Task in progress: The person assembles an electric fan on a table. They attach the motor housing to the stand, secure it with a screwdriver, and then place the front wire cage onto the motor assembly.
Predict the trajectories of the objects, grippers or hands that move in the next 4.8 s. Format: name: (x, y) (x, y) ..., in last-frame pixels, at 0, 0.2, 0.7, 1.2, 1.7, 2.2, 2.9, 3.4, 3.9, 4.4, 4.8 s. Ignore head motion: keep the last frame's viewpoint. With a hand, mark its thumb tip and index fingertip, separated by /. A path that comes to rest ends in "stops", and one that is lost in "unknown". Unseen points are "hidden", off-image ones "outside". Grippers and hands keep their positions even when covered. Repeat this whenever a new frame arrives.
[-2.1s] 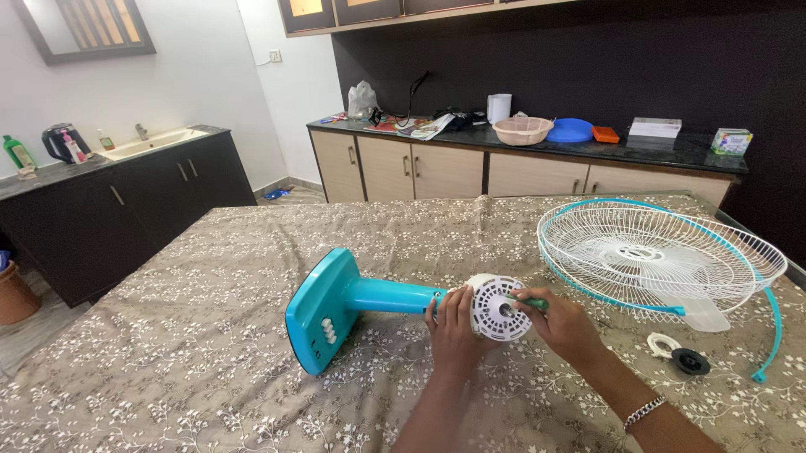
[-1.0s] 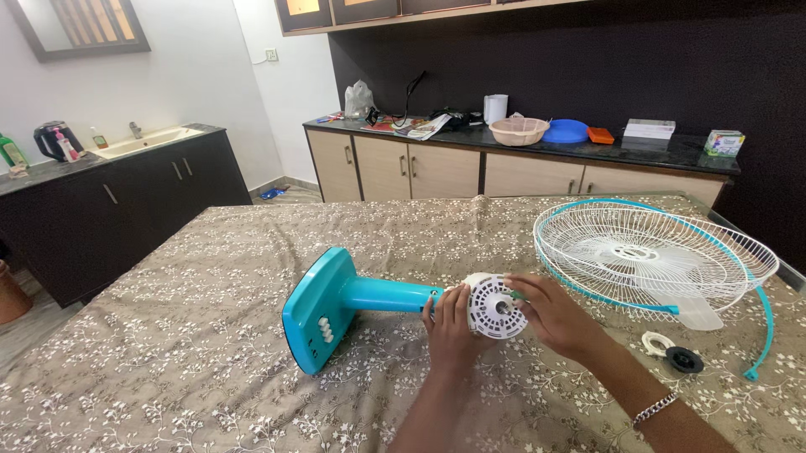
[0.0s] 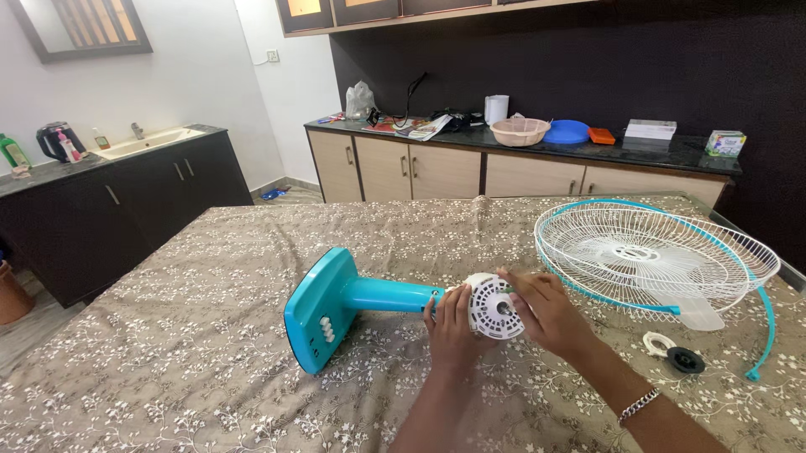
green-handled screwdriver: (514, 298) (514, 297) (514, 295) (513, 292) (512, 293) (510, 294) (591, 331) (594, 341) (598, 352) stops
white wire rear fan guard: (656, 249) (656, 249) (656, 249) (656, 249) (656, 249) (656, 249) (656, 249) (656, 249) (656, 249) (659, 247) (597, 200)
right hand: (516, 304)/(504, 275) (505, 308)/(496, 291) (513, 312)/(499, 298) (522, 305)/(510, 279) (510, 308)/(503, 288) (502, 304)/(509, 287) (581, 331)/(577, 309) (575, 334)/(589, 320) (615, 312)/(636, 297) (650, 296)/(652, 280) (630, 318)/(646, 307)

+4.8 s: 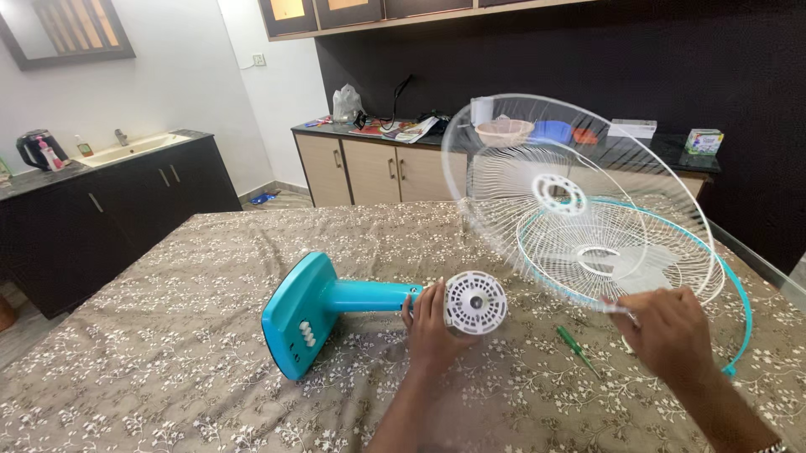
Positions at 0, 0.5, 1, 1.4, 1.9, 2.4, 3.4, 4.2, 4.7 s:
white wire rear fan guard: (569, 201) (478, 298) (475, 296) (479, 295) (476, 300) (470, 303) (473, 293) (476, 295) (476, 302)
left hand: (483, 340)/(440, 282) (469, 266)/(463, 255) (465, 266)/(468, 258) (454, 270)/(465, 262) (433, 281)/(453, 275) (408, 285)/(435, 279) (358, 277)/(364, 267) (397, 286)/(377, 257) (476, 295)/(475, 284)
right hand: (607, 315)/(621, 305) (558, 414)/(567, 412) (550, 414)/(540, 404) (555, 408)/(547, 399) (510, 364)/(511, 324) (479, 300)/(475, 290) (475, 287)/(472, 277) (475, 286)/(473, 273) (485, 290)/(500, 267)

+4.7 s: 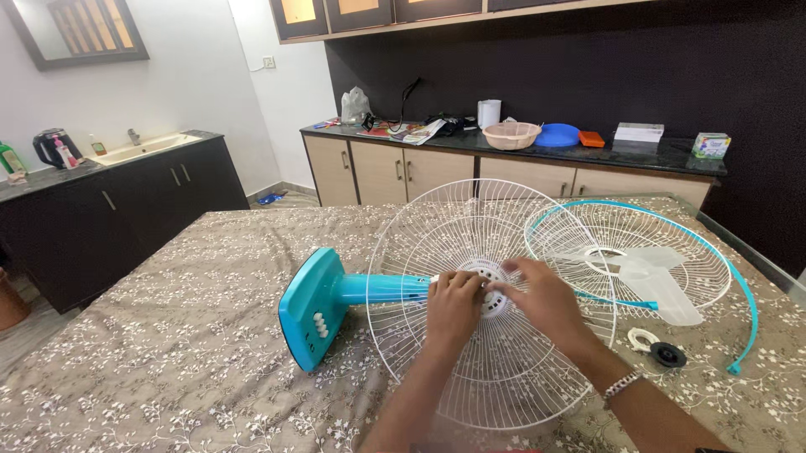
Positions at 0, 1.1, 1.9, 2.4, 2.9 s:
white plastic ring nut: (644, 340) (644, 340) (640, 342) (626, 330) (628, 331)
left hand: (485, 291)/(484, 281) (488, 289)/(483, 282) (486, 287)/(482, 277) (496, 303)/(483, 277) (487, 291)/(484, 281)
right hand: (494, 286)/(509, 265) (640, 257)/(634, 263) (625, 355)/(630, 331) (622, 337)/(618, 329) (622, 331)/(627, 333)

